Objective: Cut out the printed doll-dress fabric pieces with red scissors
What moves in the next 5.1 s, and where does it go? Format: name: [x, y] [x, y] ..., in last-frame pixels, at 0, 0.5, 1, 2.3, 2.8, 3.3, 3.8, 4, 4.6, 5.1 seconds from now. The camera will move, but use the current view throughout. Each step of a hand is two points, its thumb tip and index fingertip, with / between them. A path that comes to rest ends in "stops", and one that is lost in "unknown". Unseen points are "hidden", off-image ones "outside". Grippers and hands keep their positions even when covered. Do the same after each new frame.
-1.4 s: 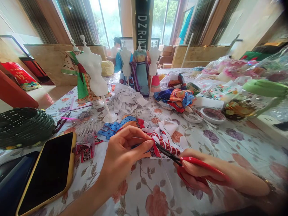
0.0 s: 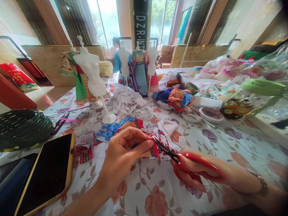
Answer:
right hand: [176, 157]/[192, 184] [175, 157]/[194, 183] [174, 161]/[195, 185] [171, 160]/[196, 185] [174, 160]/[196, 191] [176, 157]/[196, 189] [173, 159]/[195, 186] [173, 159]/[194, 185] [167, 170]/[188, 176] [166, 170]/[191, 178]

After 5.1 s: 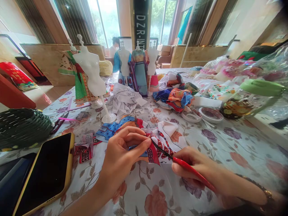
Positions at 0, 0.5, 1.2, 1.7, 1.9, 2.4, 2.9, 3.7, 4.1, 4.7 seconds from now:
left hand: [153, 138]/[146, 138] [153, 140]/[143, 136] [151, 138]/[142, 135] [155, 138]/[149, 138] [154, 136]/[152, 138] [151, 139]/[150, 138] [151, 139]/[150, 139] [151, 139]/[149, 138] [152, 140]/[147, 139] [154, 141]/[146, 138]
right hand: [166, 170]/[190, 178] [168, 166]/[195, 189] [167, 161]/[191, 183] [167, 167]/[186, 177] [167, 165]/[187, 176] [167, 167]/[189, 177] [166, 169]/[186, 178] [167, 163]/[189, 180] [171, 161]/[193, 188] [170, 161]/[193, 186]

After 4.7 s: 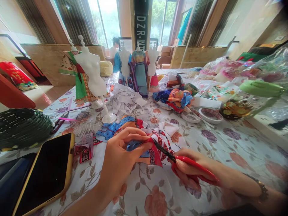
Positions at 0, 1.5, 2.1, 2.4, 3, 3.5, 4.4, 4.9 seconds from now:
red-handled scissors: [184, 163] [184, 163] [183, 163] [183, 163] [183, 164] [184, 163] [182, 159] [170, 151]
printed doll-dress fabric sheet: [152, 145] [152, 145] [152, 145] [152, 145] [152, 145] [153, 146] [150, 151] [148, 153]
left hand: [154, 141]/[147, 138] [152, 139]/[150, 140] [151, 139]/[148, 139] [151, 138]/[147, 138] [152, 140]/[149, 139] [153, 139]/[149, 137] [150, 134]/[148, 139] [143, 154]/[145, 146]
right hand: [170, 161]/[193, 186] [167, 168]/[190, 176] [168, 171]/[192, 176] [167, 166]/[190, 181] [166, 166]/[191, 183] [167, 169]/[193, 178] [167, 159]/[187, 175] [164, 155]/[160, 146]

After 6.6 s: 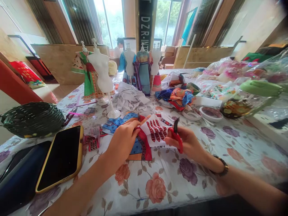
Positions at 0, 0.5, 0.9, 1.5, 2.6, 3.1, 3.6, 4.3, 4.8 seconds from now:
red-handled scissors: [176, 136] [166, 143] [172, 130] [169, 147] [173, 148] stops
printed doll-dress fabric sheet: [145, 136] [145, 136] [145, 134] [145, 134] [146, 130] stops
left hand: [138, 128]/[144, 128] [142, 134]/[149, 133] [139, 135]/[149, 132] [142, 134]/[148, 126] [153, 136]/[152, 127] [152, 134]/[152, 126] [151, 134]/[151, 126] [154, 135]/[151, 128] [151, 136]/[150, 128]
right hand: [163, 138]/[173, 141] [165, 143]/[167, 144] [174, 131]/[172, 131] [165, 146]/[175, 148] [161, 152]/[179, 151] [162, 148]/[177, 156] [162, 149]/[179, 159] [163, 150]/[181, 157] [162, 153]/[181, 157]

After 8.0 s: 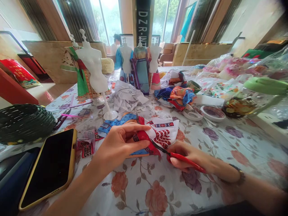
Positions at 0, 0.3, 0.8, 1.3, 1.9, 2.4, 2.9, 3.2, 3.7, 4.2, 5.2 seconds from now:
red-handled scissors: [177, 156] [177, 156] [176, 157] [176, 156] [176, 157] [176, 158] [176, 157] [177, 158] [178, 150] [171, 159] [177, 157]
right hand: [166, 161]/[183, 169] [166, 160]/[182, 169] [166, 159]/[182, 168] [166, 159]/[183, 165] [166, 161]/[183, 170] [167, 160]/[184, 169] [167, 162]/[183, 171] [168, 162]/[184, 172] [168, 163]/[171, 158] [165, 158]/[177, 158] [166, 163]/[181, 161]

